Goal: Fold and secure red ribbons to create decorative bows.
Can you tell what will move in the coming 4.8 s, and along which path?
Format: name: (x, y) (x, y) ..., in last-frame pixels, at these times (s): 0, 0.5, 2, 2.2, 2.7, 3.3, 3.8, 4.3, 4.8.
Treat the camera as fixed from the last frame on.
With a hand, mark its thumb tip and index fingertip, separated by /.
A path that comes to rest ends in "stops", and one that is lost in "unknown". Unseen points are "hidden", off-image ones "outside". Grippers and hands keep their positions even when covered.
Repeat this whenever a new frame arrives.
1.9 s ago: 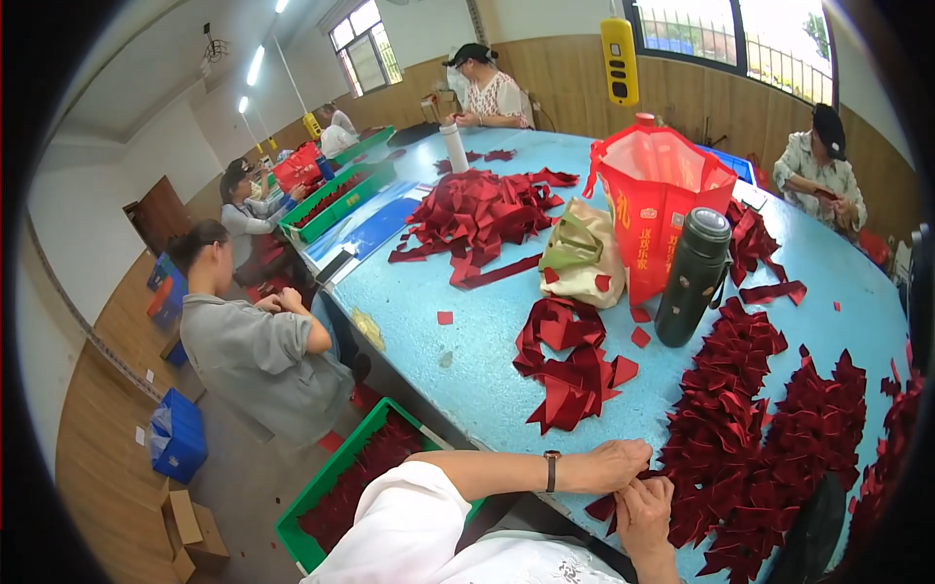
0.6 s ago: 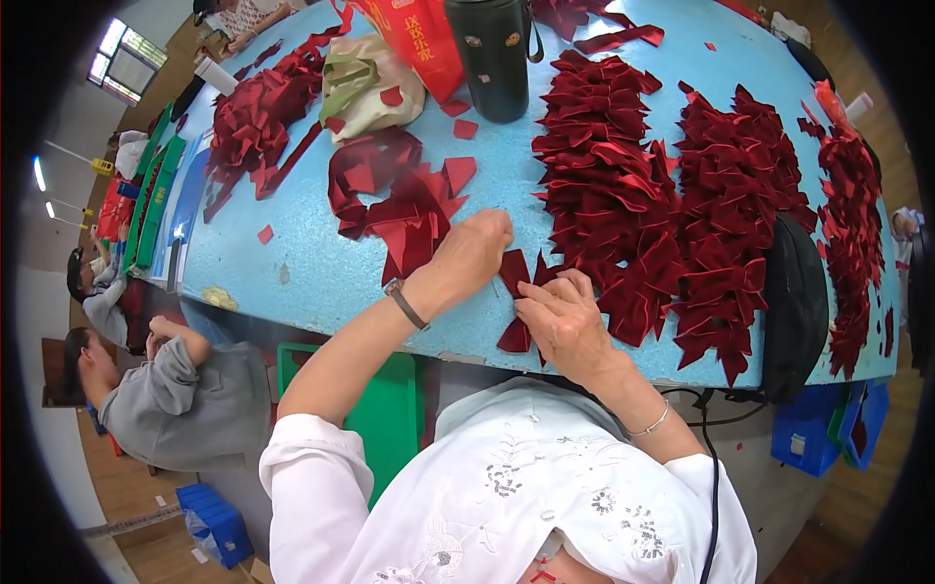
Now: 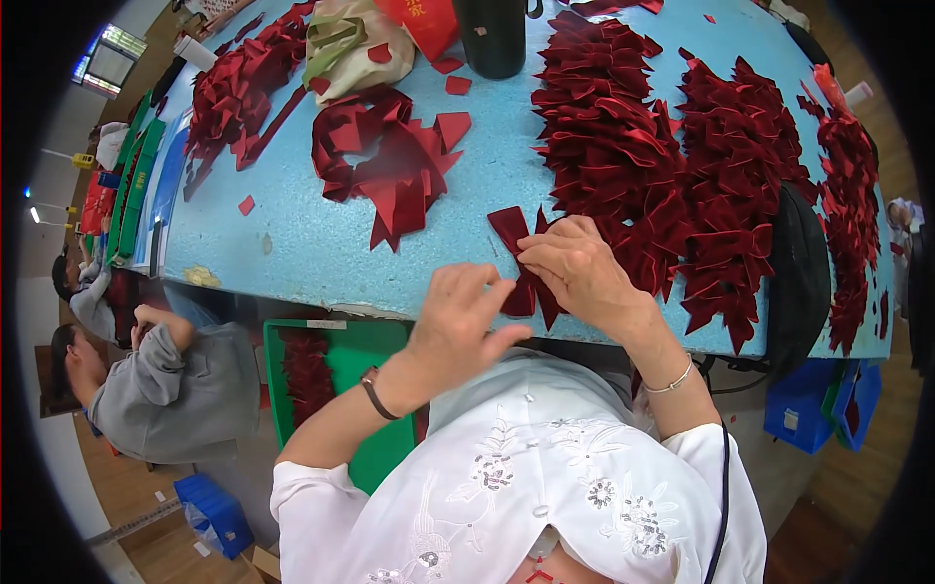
left hand: (511, 313)/(508, 288) (506, 329)/(516, 314) (495, 355)/(507, 337) (507, 322)/(523, 303) (505, 356)/(520, 336) (500, 320)/(494, 303) (499, 327)/(495, 314) (491, 325)/(487, 319) (479, 318)/(475, 312)

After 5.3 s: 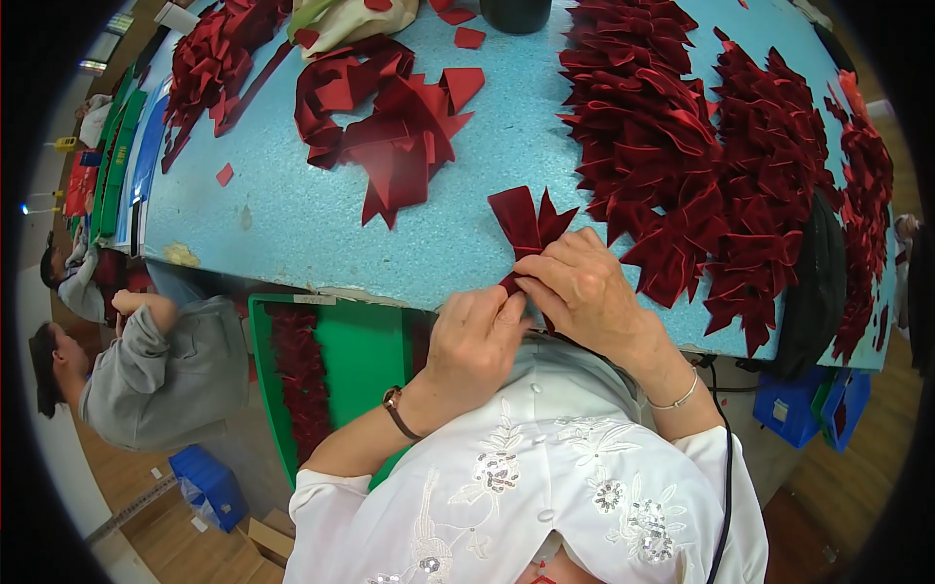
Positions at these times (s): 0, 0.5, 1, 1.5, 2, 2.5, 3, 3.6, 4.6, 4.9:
dark red velvet ribbon bow: (529, 253) (532, 256) (532, 259) (527, 255) (559, 268) (572, 257) (575, 249) (547, 283) (526, 238) (535, 240)
left hand: (513, 321)/(518, 302) (502, 319)/(511, 312) (469, 313)/(460, 297) (489, 293)/(484, 287) (505, 304)/(509, 290) (483, 264)/(483, 244) (520, 274)/(513, 251) (535, 270)/(540, 264) (517, 223)/(523, 218) (545, 232)/(539, 217)
right hand: (533, 279)/(526, 268) (520, 274)/(527, 269) (530, 273)/(530, 265) (574, 260)/(580, 252) (562, 270)/(557, 273) (571, 244)/(587, 292) (573, 245)/(575, 269) (548, 294)/(548, 295) (616, 272)/(609, 268) (566, 297)/(576, 284)

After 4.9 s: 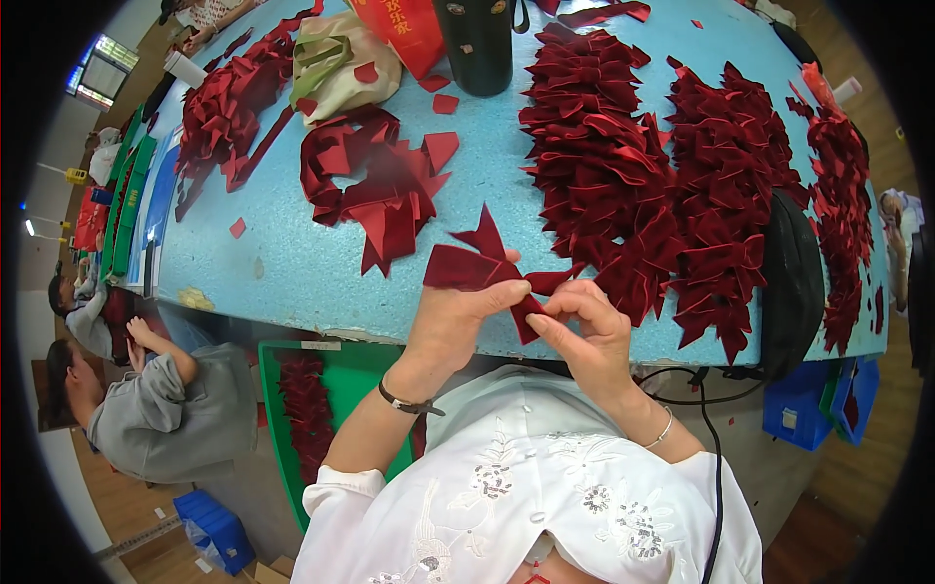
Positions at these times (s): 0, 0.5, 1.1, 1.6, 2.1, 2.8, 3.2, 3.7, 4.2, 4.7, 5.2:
dark red velvet ribbon bow: (505, 277) (512, 283) (515, 284) (510, 274) (507, 266) (510, 269) (508, 273) (522, 262) (517, 284) (519, 296) (510, 299)
left hand: (512, 269)/(507, 257) (529, 287)/(518, 272) (531, 281)/(524, 271) (523, 271)/(514, 260) (517, 262)/(509, 256) (521, 269)/(512, 257) (517, 267)/(508, 256) (508, 276)/(513, 272) (499, 299)/(504, 301) (512, 323)/(498, 299) (510, 331)/(496, 318)
right hand: (538, 324)/(545, 312) (538, 318)/(541, 312) (547, 318)/(541, 312) (525, 324)/(523, 313) (523, 319)/(525, 323) (520, 314)/(523, 323) (515, 322)/(518, 322) (539, 304)/(522, 313) (535, 305)/(524, 317) (540, 329)/(537, 336) (512, 294)/(506, 285)

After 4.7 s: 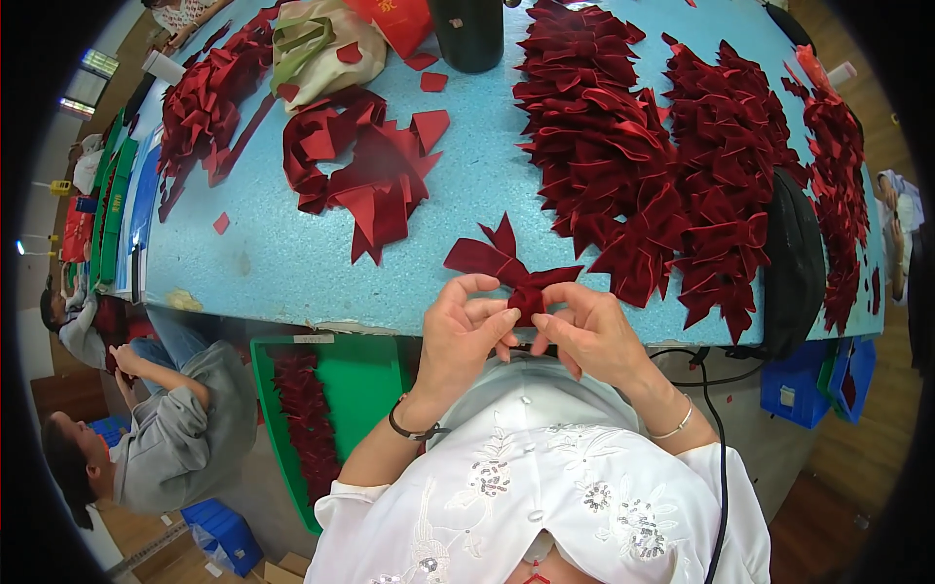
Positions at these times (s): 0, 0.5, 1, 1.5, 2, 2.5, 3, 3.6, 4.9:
dark red velvet ribbon bow: (519, 279) (509, 283) (510, 295) (506, 297) (507, 293) (507, 296) (479, 269) (475, 277) (478, 282)
left hand: (512, 308)/(496, 283) (510, 316)/(495, 304) (494, 324)/(467, 316) (476, 334)/(445, 290) (474, 319)/(464, 316) (459, 305)/(451, 304) (454, 307)/(454, 288) (419, 299)/(423, 284) (439, 303)/(428, 285)
right hand: (543, 313)/(539, 321) (512, 278)/(505, 269) (510, 295)/(518, 278) (511, 296)/(517, 278) (515, 328)/(500, 318) (517, 318)/(504, 309) (517, 277)/(506, 266) (512, 295)/(496, 286) (500, 285)/(485, 267)

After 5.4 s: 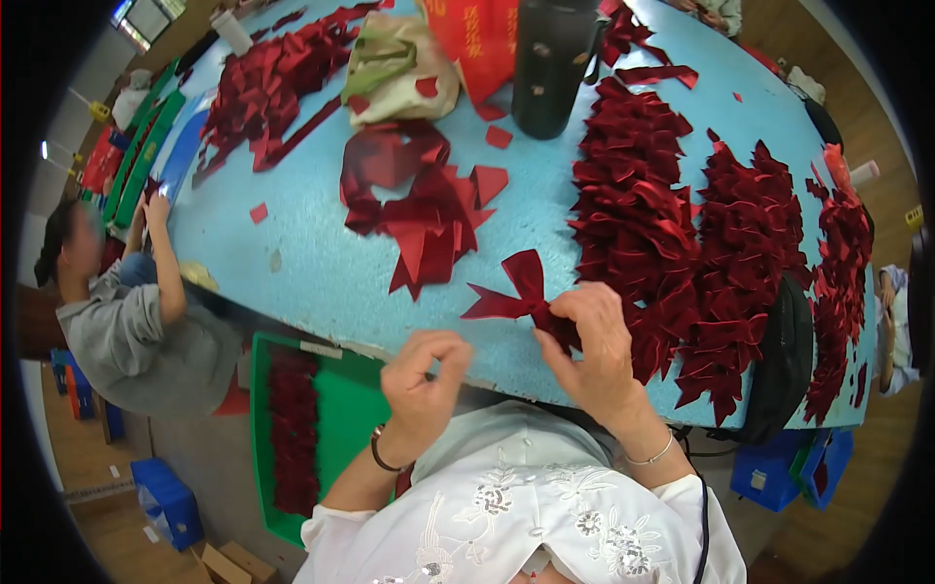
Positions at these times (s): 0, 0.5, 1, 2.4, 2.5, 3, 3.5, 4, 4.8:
dark red velvet ribbon bow: (535, 305) (515, 341) (525, 346) (528, 354) (528, 353) (523, 351) (528, 356) (540, 358) (548, 361)
left hand: (469, 348)/(464, 335) (515, 326)/(519, 338) (524, 336)/(529, 333) (538, 345)/(544, 339) (538, 345)/(543, 338) (531, 336)/(538, 328) (532, 339)/(542, 334) (551, 346)/(559, 336) (561, 362)/(561, 347)
right hand: (547, 333)/(556, 310) (549, 346)/(570, 330) (562, 325)/(564, 327) (569, 333)/(565, 324) (570, 333)/(565, 324) (563, 340)/(558, 337) (557, 345)/(561, 346) (568, 336)/(578, 335) (572, 327)/(581, 327)

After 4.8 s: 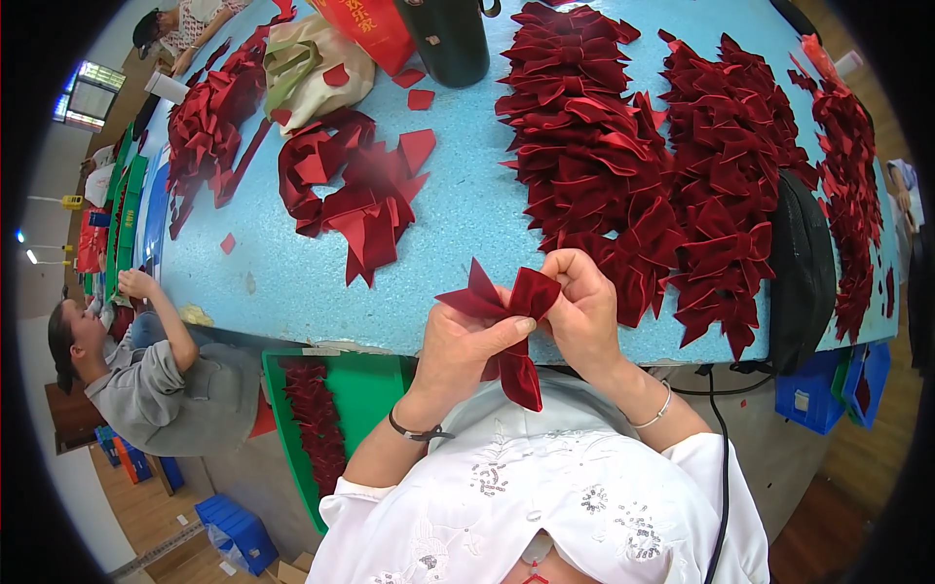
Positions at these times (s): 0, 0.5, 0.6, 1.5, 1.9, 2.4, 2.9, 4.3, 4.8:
dark red velvet ribbon bow: (513, 321) (514, 319) (511, 321) (509, 318) (487, 315) (485, 323) (501, 338) (484, 383) (485, 380)
left hand: (526, 320)/(526, 303) (525, 318)/(524, 300) (522, 322)/(523, 302) (516, 319)/(523, 307) (496, 308)/(505, 300) (492, 311)/(499, 300) (507, 342)/(497, 314) (489, 390)/(495, 386) (486, 382)/(495, 376)
right hand: (533, 279)/(544, 277) (537, 277)/(543, 273) (535, 280)/(538, 275) (532, 278)/(528, 270) (532, 281)/(525, 269) (522, 301)/(521, 291) (551, 325)/(550, 305) (531, 374)/(527, 365) (530, 369)/(523, 367)

